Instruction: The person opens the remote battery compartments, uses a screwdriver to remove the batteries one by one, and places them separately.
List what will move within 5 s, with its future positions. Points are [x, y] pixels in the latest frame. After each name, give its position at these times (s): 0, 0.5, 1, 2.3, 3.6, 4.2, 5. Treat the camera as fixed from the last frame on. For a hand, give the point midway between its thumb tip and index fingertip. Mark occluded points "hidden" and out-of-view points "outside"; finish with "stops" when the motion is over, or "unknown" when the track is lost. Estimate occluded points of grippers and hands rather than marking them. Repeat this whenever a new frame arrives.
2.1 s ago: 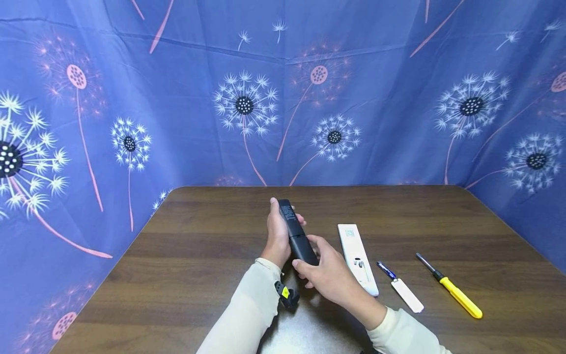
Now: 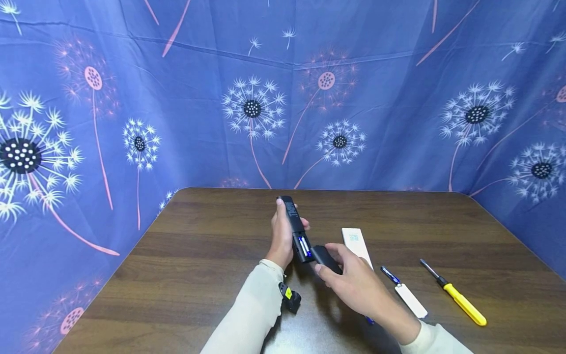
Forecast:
black battery cover: [326, 260] [326, 271] [326, 286] [324, 303] [327, 302] stops
right hand: [325, 257] [326, 270] [326, 286] [328, 308] [335, 294] [353, 284] [379, 276]

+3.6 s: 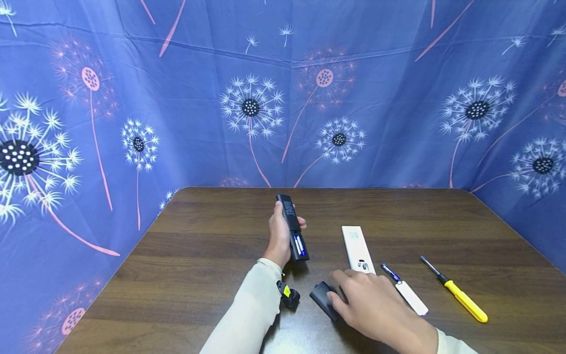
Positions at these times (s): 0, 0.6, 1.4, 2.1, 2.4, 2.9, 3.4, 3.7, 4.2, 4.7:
right hand: [335, 292] [352, 283] [379, 274] [404, 274] [413, 273] [428, 271] [442, 271] [449, 271] [457, 274] [460, 275]

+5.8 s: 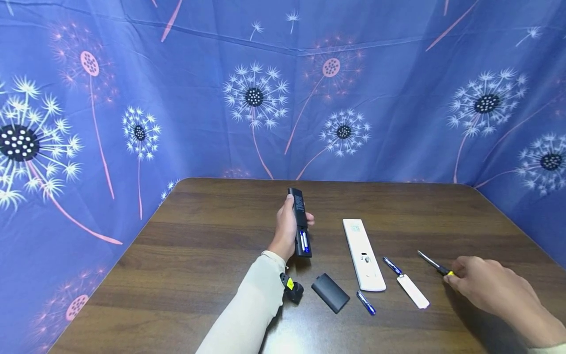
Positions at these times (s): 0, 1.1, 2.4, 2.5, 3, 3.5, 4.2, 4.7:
yellow-handled screwdriver: [453, 276] [453, 277] [449, 271] [447, 270] [435, 274] [427, 270] [410, 263] [394, 266]
right hand: [458, 276] [466, 283] [456, 273] [455, 272] [440, 270] [431, 269] [416, 265] [398, 268]

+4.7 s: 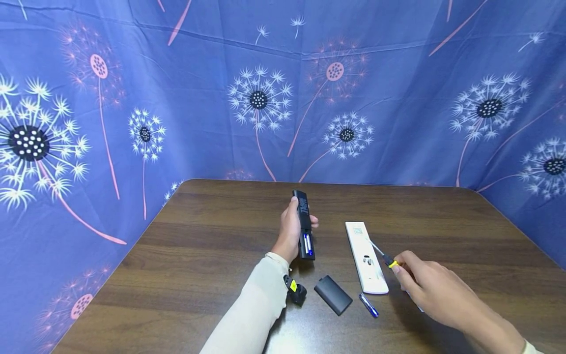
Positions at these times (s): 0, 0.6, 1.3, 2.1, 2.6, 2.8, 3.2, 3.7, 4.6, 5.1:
yellow-handled screwdriver: [397, 268] [385, 274] [380, 264] [369, 262] [360, 262] [359, 262] [354, 260] [351, 260] stops
right hand: [401, 270] [388, 275] [374, 269] [360, 264] [348, 267] [347, 267] [342, 264] [338, 262] stops

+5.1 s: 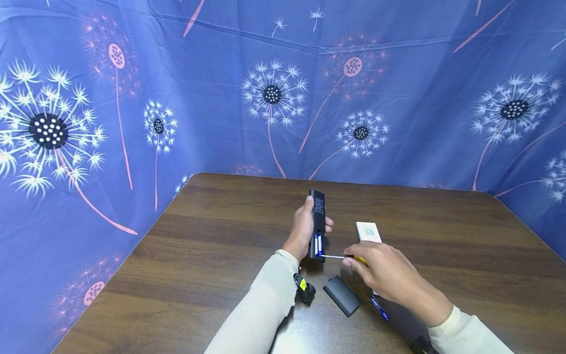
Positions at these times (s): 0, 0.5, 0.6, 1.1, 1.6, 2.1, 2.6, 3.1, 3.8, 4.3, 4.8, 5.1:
yellow-handled screwdriver: [362, 260] [362, 259] [362, 259] [363, 260] [371, 247] [365, 257] [363, 264] stops
left hand: [322, 202] [323, 205] [323, 205] [325, 205] [330, 209] [332, 208] [330, 209] stops
right hand: [350, 263] [350, 263] [350, 263] [349, 263] [359, 251] [355, 259] [351, 266] stops

